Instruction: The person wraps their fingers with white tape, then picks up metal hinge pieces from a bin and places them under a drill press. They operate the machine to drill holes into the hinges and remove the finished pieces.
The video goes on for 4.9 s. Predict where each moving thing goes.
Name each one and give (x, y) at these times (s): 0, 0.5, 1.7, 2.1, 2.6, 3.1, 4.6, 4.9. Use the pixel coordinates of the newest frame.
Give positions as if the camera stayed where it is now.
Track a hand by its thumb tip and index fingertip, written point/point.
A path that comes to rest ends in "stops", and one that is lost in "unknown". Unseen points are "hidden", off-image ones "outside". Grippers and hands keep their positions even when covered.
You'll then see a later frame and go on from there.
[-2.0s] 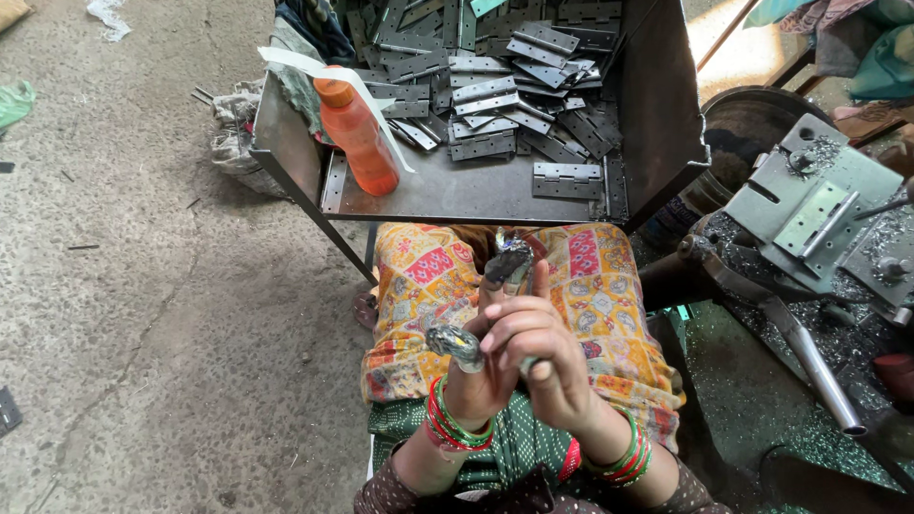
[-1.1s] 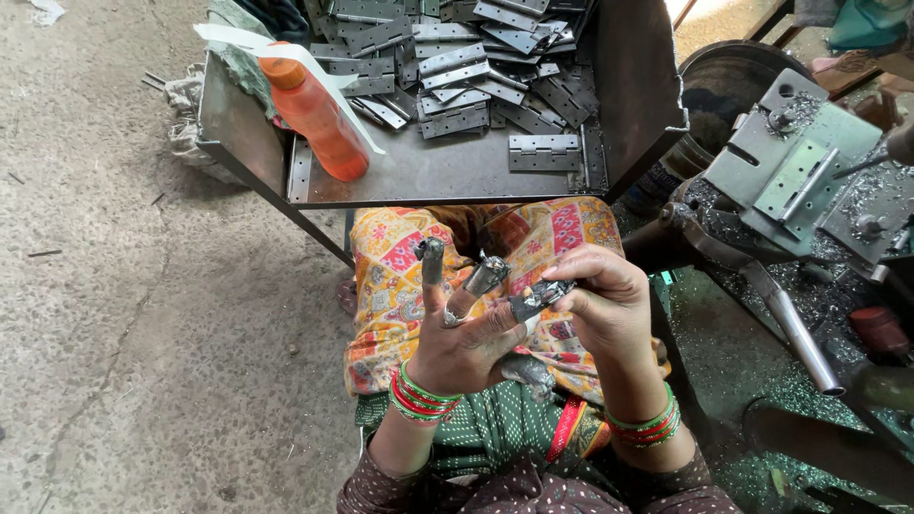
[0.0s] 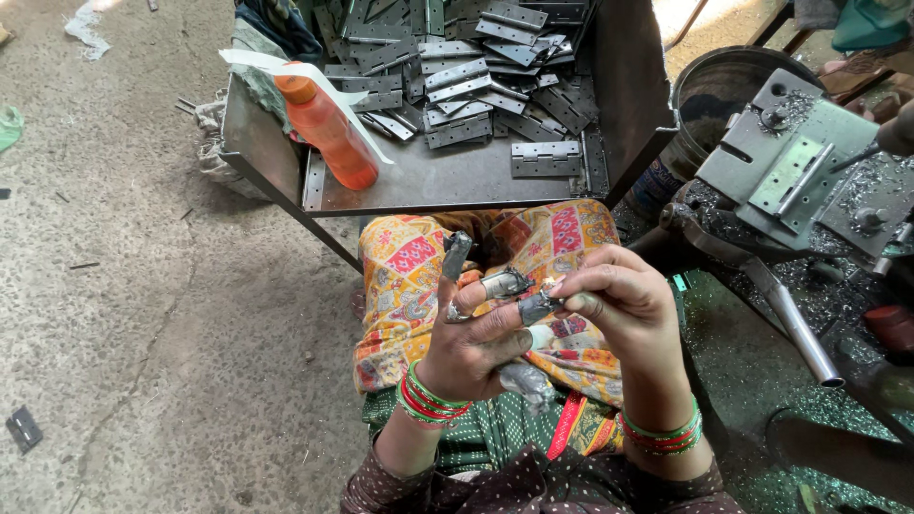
left hand: (545, 377)/(546, 335) (544, 360)/(535, 329) (506, 375)/(504, 355) (501, 380)/(513, 360) (514, 370)/(524, 343) (526, 346)/(519, 289) (563, 371)/(577, 328) (544, 372)/(558, 331)
right hand: (563, 303)/(560, 292) (560, 303)/(565, 299) (516, 337)/(515, 312) (530, 326)/(526, 318) (537, 323)/(534, 314) (547, 327)/(543, 319) (572, 345)/(564, 334) (565, 343)/(565, 338)

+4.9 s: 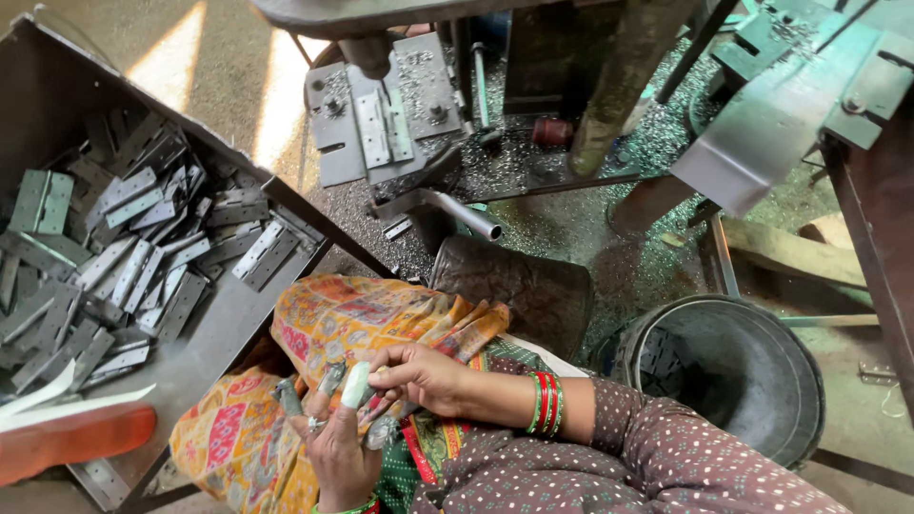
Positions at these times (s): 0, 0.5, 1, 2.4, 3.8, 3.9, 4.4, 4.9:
left hand: (378, 416)/(354, 380) (367, 411)/(350, 382) (374, 398)/(356, 363) (413, 444)/(410, 432) (248, 505)/(254, 440) outside/(257, 439) outside/(266, 426) (300, 465)/(310, 412)
right hand: (373, 379)/(372, 374) (376, 367)/(368, 374) (379, 353)/(382, 356) (372, 421)/(369, 415) (325, 456)/(300, 437) (322, 452)/(291, 440) (321, 430)/(304, 397) (338, 428)/(318, 409)

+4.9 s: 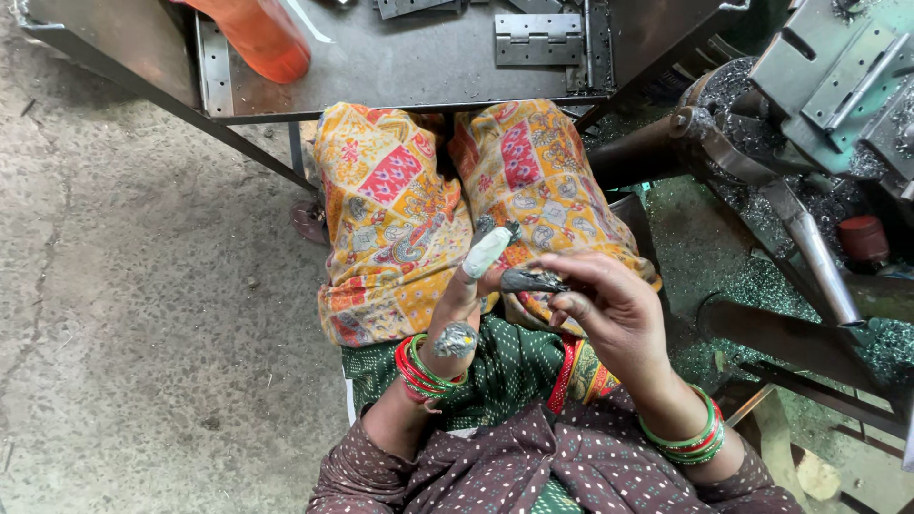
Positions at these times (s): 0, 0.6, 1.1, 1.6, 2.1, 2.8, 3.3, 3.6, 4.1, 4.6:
white tape strip: (306, 20) (306, 20) (306, 20) (306, 20) (306, 20) (306, 20) (306, 20) (306, 20) (306, 20) outside
left hand: (474, 289)/(497, 242) (497, 335)/(512, 242) (455, 266)/(483, 195) (384, 298)/(480, 213) (508, 318)/(517, 243) (496, 331)/(531, 232) (490, 303)/(520, 221) (419, 268)/(459, 199) (367, 234)/(399, 201) (368, 232)/(381, 199)
right hand: (555, 300)/(549, 263) (570, 284)/(563, 269) (567, 248)/(589, 195) (575, 298)/(580, 247) (504, 342)/(490, 307) (498, 357)/(488, 326) (492, 330)/(488, 293) (561, 259)/(582, 205) (509, 205)/(514, 171) outside

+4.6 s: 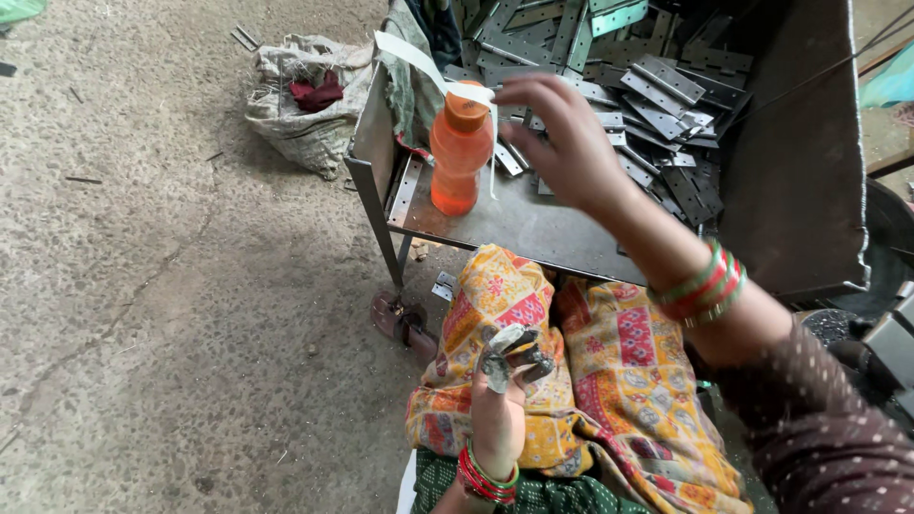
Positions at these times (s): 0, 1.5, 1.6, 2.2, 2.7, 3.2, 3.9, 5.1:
white tape strip: (491, 106) hidden hidden (558, 350) (562, 361) (595, 386) (609, 392) (656, 412)
left hand: (499, 362)/(512, 336) (368, 426)/(365, 370) (346, 454)/(342, 387) (466, 391)/(448, 357) (493, 456)/(463, 397) (498, 383)/(478, 347) (621, 345)/(617, 296) (555, 326)/(547, 288)

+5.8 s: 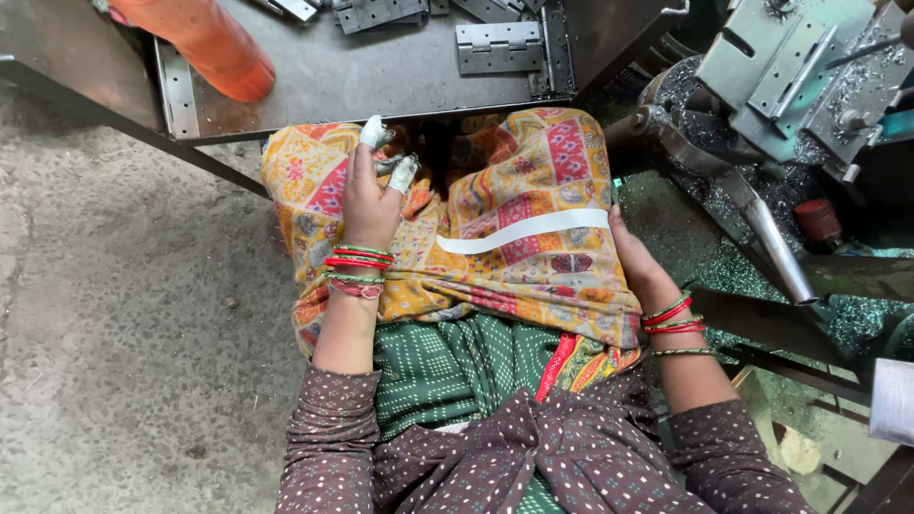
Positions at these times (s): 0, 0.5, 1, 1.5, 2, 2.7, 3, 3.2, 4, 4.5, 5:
white tape strip: (526, 227) (532, 218) (498, 219) stops
white tape strip: hidden hidden outside outside outside (567, 300) (499, 424) (510, 460) (524, 461) (509, 449) (530, 446)
left hand: (406, 166)/(375, 127) (392, 158)/(361, 126) (391, 135)/(375, 115) (401, 152)/(393, 130) (414, 144)/(410, 125) (339, 266)/(308, 142) (489, 419)/(431, 272) (512, 444)/(462, 311) (495, 355)/(457, 361) (485, 356)/(482, 369) (508, 419)/(513, 467)
right hand: (613, 213)/(580, 222) (473, 276)/(460, 249) outside outside outside (679, 224)/(693, 205) (579, 345)/(585, 327) (574, 361)/(575, 343) (557, 392)/(536, 390) (547, 407)/(521, 405) (523, 403)/(513, 381)

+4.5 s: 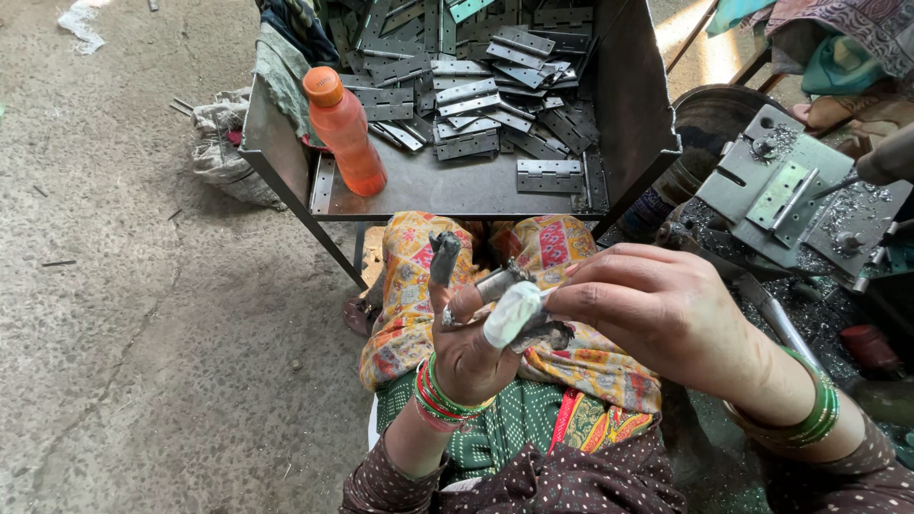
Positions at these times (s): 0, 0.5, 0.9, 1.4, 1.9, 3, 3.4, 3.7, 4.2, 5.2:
white tape strip: (548, 296) (560, 337) (573, 350) (549, 332) (541, 315) (488, 284) (532, 303) (525, 305) (521, 298) (526, 292)
left hand: (538, 317)/(537, 299) (549, 356)/(550, 362) (546, 368)/(559, 376) (521, 324)/(524, 333) (518, 330)/(506, 284) (503, 339)/(524, 329) (502, 340)/(516, 324) (505, 335)/(503, 291) (517, 318)/(492, 267) (498, 302)/(484, 247)
right hand: (572, 318)/(557, 300) (559, 329)/(554, 324) (563, 342)/(550, 327) (560, 357)/(541, 317) (549, 336)/(535, 301) (543, 336)/(539, 339) (543, 329)/(539, 325) (527, 325)/(533, 323) (528, 322)/(533, 317) (528, 314)/(534, 290)

